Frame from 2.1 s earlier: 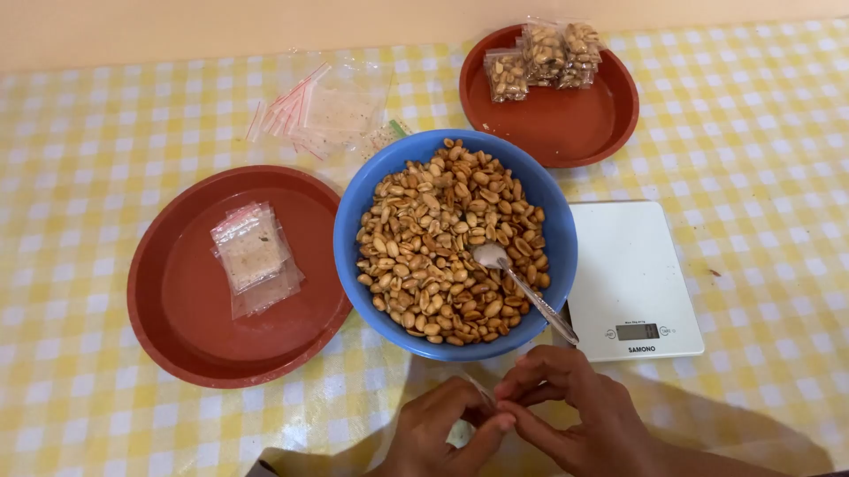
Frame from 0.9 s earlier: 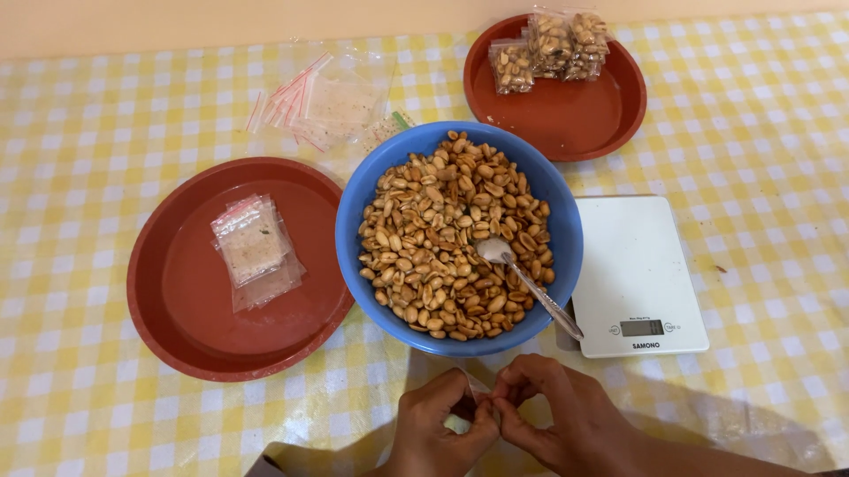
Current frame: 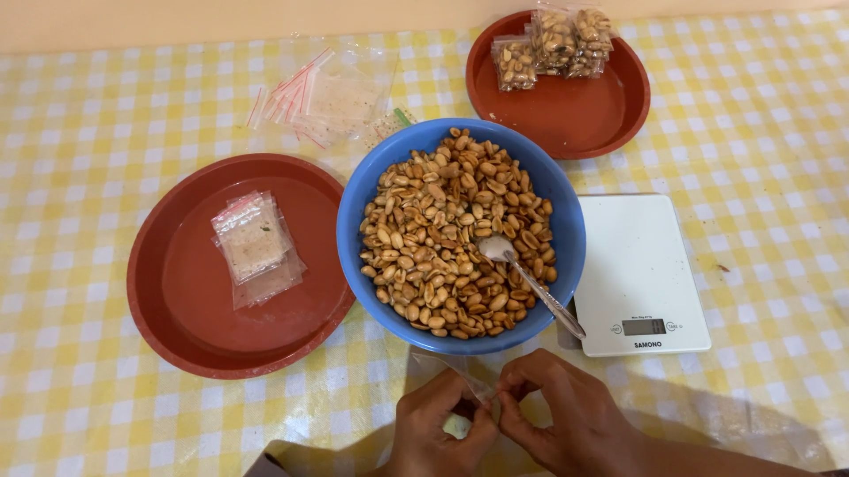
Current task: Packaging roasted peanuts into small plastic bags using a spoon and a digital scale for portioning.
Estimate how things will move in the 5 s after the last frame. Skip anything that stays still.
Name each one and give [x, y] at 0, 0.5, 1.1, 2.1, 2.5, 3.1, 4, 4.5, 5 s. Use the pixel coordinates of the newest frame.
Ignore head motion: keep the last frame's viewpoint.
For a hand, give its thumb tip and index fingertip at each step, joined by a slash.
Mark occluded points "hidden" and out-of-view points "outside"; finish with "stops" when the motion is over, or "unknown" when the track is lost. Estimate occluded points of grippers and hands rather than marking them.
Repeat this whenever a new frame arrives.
metal spoon: [531, 282] [531, 282] [531, 282] [531, 282] [531, 282] [531, 282] [527, 278] [540, 262] [537, 272]
small clear zip bag: [474, 394] [472, 390] [482, 390] [490, 401] [494, 402] [488, 398] [480, 406] [465, 381] [442, 347]
left hand: [489, 405]/[493, 407] [487, 397]/[478, 410] [499, 416]/[488, 410] [514, 403]/[501, 371] [516, 411]/[499, 374] [508, 410]/[488, 372] [503, 415]/[487, 378] [492, 389]/[460, 354] [472, 356]/[433, 325]
right hand: [498, 400]/[510, 381] [502, 398]/[496, 394] [503, 400]/[495, 384] [520, 396]/[494, 381] [515, 403]/[503, 386] [529, 395]/[520, 377] [559, 335]/[550, 308] [580, 289]/[561, 265] [585, 267]/[556, 267]

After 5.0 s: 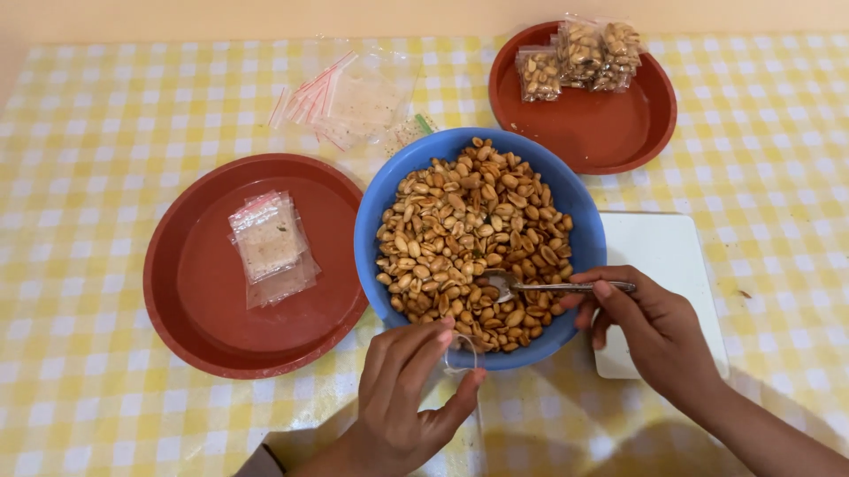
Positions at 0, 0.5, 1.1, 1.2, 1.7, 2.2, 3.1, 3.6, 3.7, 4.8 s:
metal spoon: [552, 288] [578, 293] [527, 369] [538, 368] [552, 293] [598, 277] [531, 389] [569, 312] [565, 305] [570, 357]
small clear zip bag: [455, 362] [454, 357] [459, 361] [459, 364] [453, 357] [453, 357] [463, 379] stops
left hand: [484, 372]/[447, 339] [485, 368]/[447, 326] [486, 374]/[454, 336] [485, 374]/[450, 335] [484, 373]/[447, 326] [487, 373]/[446, 324] [495, 383]/[460, 353] [494, 394]/[455, 353] [493, 393]/[453, 353] [499, 388]/[452, 347]
right hand: [603, 286]/[571, 283] [634, 279]/[607, 285] [583, 391]/[547, 367] [609, 394]/[572, 364] [603, 292]/[579, 291] [650, 264]/[623, 270] [602, 434]/[583, 399] [611, 307]/[591, 307] [608, 296]/[586, 301] [634, 349]/[605, 347]

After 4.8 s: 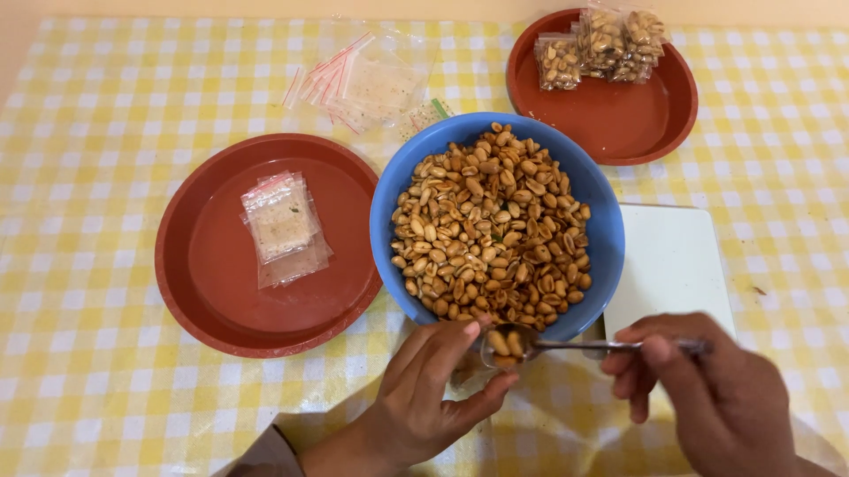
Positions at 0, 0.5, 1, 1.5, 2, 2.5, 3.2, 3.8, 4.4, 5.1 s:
metal spoon: [589, 346] [550, 386] [588, 396] [649, 423] [590, 313] [609, 292] [626, 308] [597, 293] [629, 274] [628, 341]
small clear zip bag: [483, 364] [490, 375] [515, 405] [550, 436] [525, 413] [528, 424] [514, 427] [511, 412] [505, 409] [501, 407]
left hand: [518, 374]/[474, 330] [516, 380]/[485, 348] [548, 475]/[509, 376] [550, 465]/[557, 425] [531, 449]/[530, 407] [519, 400]/[570, 401] [516, 413]/[558, 403] [510, 388]/[544, 394] [502, 382]/[542, 392] [500, 375]/[537, 390]
right hand: [656, 340]/[624, 338] [596, 425]/[567, 398] [627, 407]/[588, 405] [717, 435]/[680, 436] [611, 316]/[604, 302] [655, 310]/[643, 308] [668, 321]/[652, 310] [634, 292]/[615, 291] [670, 269]/[653, 269] [684, 326]/[655, 317]

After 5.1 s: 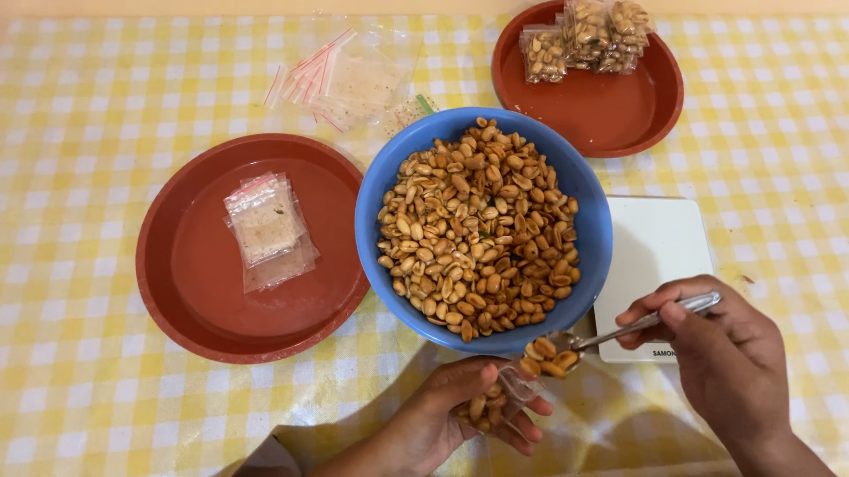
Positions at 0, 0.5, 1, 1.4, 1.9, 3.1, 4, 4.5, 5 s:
metal spoon: [620, 331] [579, 390] [630, 318] [567, 310] [569, 310] [576, 393] [574, 308] [620, 342] [586, 377]
right hand: [675, 314]/[646, 306] [623, 396]/[595, 379] [677, 318]/[661, 299] [590, 320]/[580, 314] [592, 317]/[582, 311] [633, 415]/[610, 388] [605, 320]/[593, 314] [676, 333]/[656, 323] [651, 394]/[641, 381]

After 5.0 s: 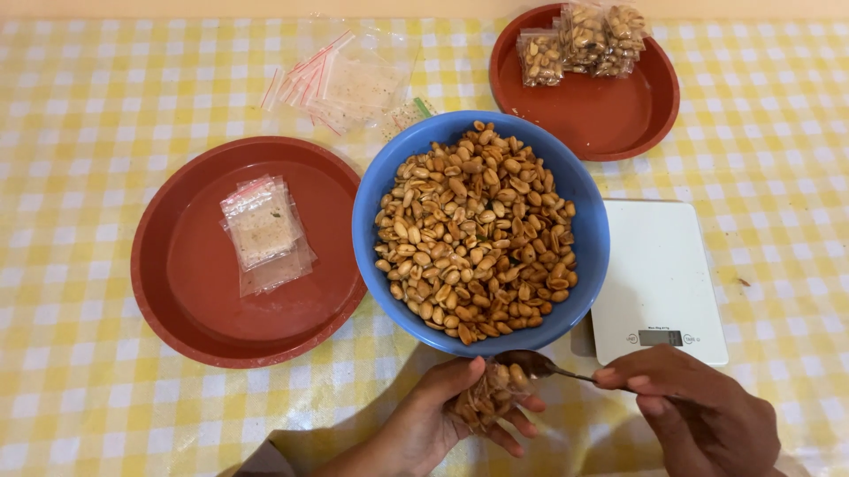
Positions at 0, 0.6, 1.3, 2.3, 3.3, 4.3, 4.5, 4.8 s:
metal spoon: [584, 379] [599, 378] [596, 356] [783, 251] [774, 274] [766, 288] [758, 285] [735, 284]
small clear zip bag: [491, 395] [493, 400] [512, 396] [582, 403] [661, 264] stops
left hand: [481, 360]/[536, 375] [489, 376]/[538, 379] [514, 410]/[540, 391] [622, 426]/[614, 393] [674, 261]/[671, 232] [626, 285]/[633, 255] stops
right hand: [648, 397]/[638, 383] [650, 378]/[634, 361] [635, 327]/[616, 318] [830, 269]/[811, 261] outside/[819, 280] outside/[823, 284] [845, 289]/[811, 281] [809, 285]/[779, 278]

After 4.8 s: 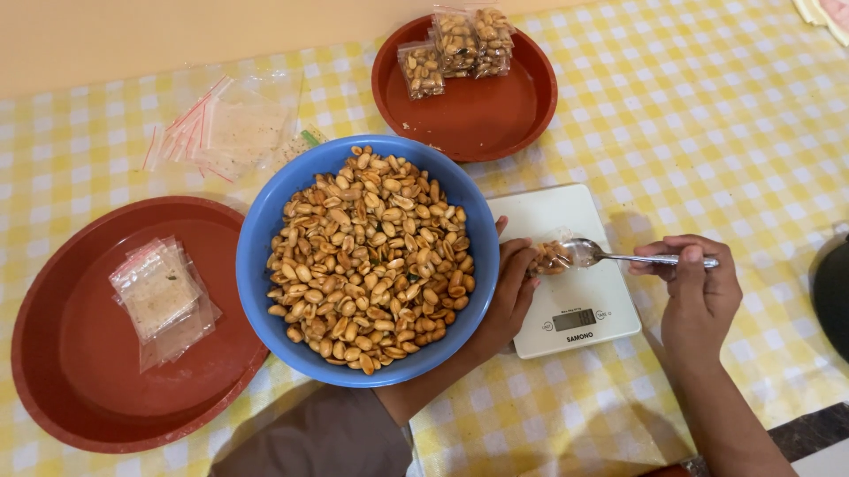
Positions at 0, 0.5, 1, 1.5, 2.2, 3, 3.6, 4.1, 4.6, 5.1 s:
metal spoon: [634, 258] [626, 250] [629, 250] [644, 247] [642, 242] [668, 244] [637, 242] [634, 247] [624, 249] [629, 243]
right hand: [693, 249]/[670, 245] [677, 236]/[659, 236] [680, 234]/[658, 235] [696, 232]/[673, 233] [706, 228]/[685, 229] [734, 223]/[716, 219] [692, 225]/[675, 221] [683, 221]/[663, 220] [676, 228]/[661, 225] [676, 220]/[656, 223]

